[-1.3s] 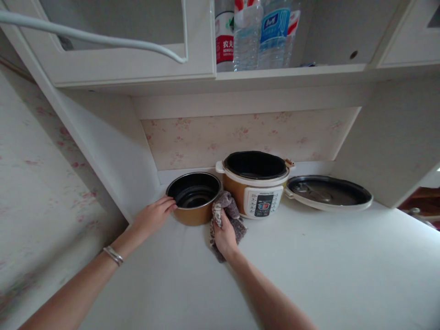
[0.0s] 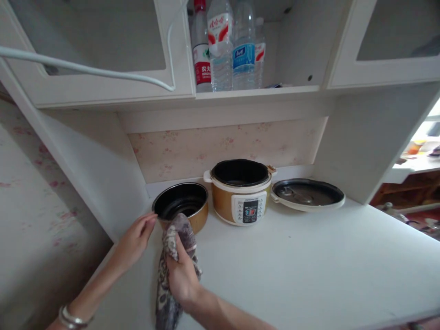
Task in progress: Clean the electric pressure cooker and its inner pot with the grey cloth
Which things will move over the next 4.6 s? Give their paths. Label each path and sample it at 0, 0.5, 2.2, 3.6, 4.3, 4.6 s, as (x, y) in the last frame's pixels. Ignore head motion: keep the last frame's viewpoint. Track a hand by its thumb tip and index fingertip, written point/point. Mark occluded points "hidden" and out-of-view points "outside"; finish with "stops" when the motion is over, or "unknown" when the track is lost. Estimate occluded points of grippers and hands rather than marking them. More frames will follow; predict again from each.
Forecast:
grey patterned cloth: (173, 261) (204, 257) (239, 172) (241, 181) (236, 174) (236, 179)
left hand: (156, 221)/(160, 215) (213, 239)/(209, 225) (235, 174)/(237, 178) (247, 183)/(249, 181) (241, 177)/(243, 175) (245, 185)/(246, 183)
right hand: (168, 252)/(171, 229) (211, 221)/(197, 220) (252, 243)/(251, 253) (252, 245)/(251, 256) stops

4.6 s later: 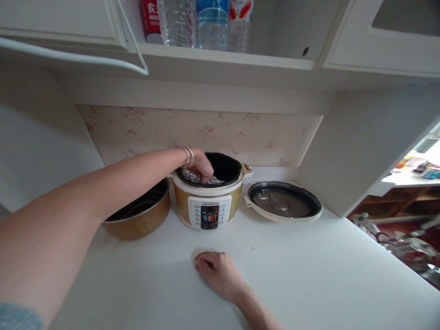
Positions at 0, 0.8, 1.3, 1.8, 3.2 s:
grey patterned cloth: (199, 177) (197, 179) (218, 167) (214, 175) hidden
left hand: (208, 185)/(212, 182) (199, 176)/(204, 176) (211, 171)/(212, 173) (233, 178)/(232, 178) unknown

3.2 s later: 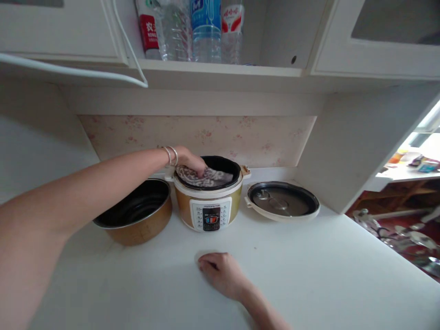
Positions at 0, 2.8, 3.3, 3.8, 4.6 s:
gold inner pot with black interior: (135, 211) (114, 219) (103, 164) (201, 147) (207, 172)
right hand: (205, 262)/(205, 276) (151, 213)/(152, 213) (148, 170)/(155, 160) (232, 144)/(230, 140) unknown

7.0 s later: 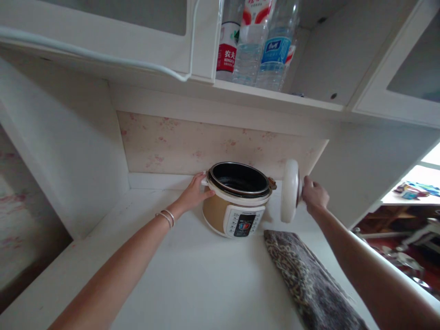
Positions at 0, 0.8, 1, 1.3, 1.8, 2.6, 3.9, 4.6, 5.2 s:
grey patterned cloth: (306, 277) (306, 277) (306, 277) (306, 277) (306, 277) (306, 277) (271, 171) (248, 161) (246, 181)

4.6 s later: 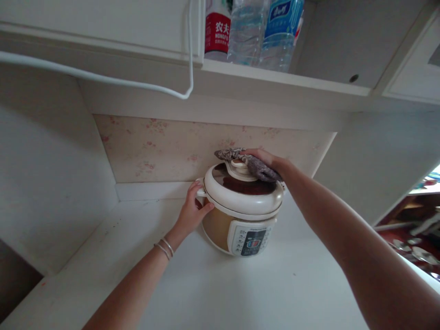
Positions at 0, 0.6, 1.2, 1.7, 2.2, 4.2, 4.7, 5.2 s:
grey patterned cloth: (252, 163) (254, 193) (233, 191) (228, 171) (231, 170) (256, 195) (263, 189) (268, 184)
left hand: (212, 203)/(202, 184) (210, 204)/(203, 186) (239, 179)/(233, 169) (240, 152)/(243, 151) (235, 156)/(235, 156) (278, 201)/(272, 181) unknown
right hand: (242, 151)/(242, 158) (242, 184)/(238, 170) (274, 163)/(257, 162) (269, 254)/(263, 259) (262, 264)/(261, 272) (255, 274)/(253, 284) (259, 277)/(254, 285) (262, 279)/(257, 287)

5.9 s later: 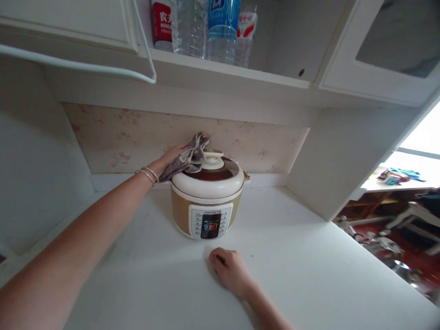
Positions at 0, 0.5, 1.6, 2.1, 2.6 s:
grey patterned cloth: (187, 159) (191, 200) (242, 208) (287, 250) (316, 292)
left hand: (195, 146)/(196, 148) (200, 225)/(205, 209) (244, 229)/(247, 235) (295, 225)/(285, 220) (227, 235)/(231, 237)

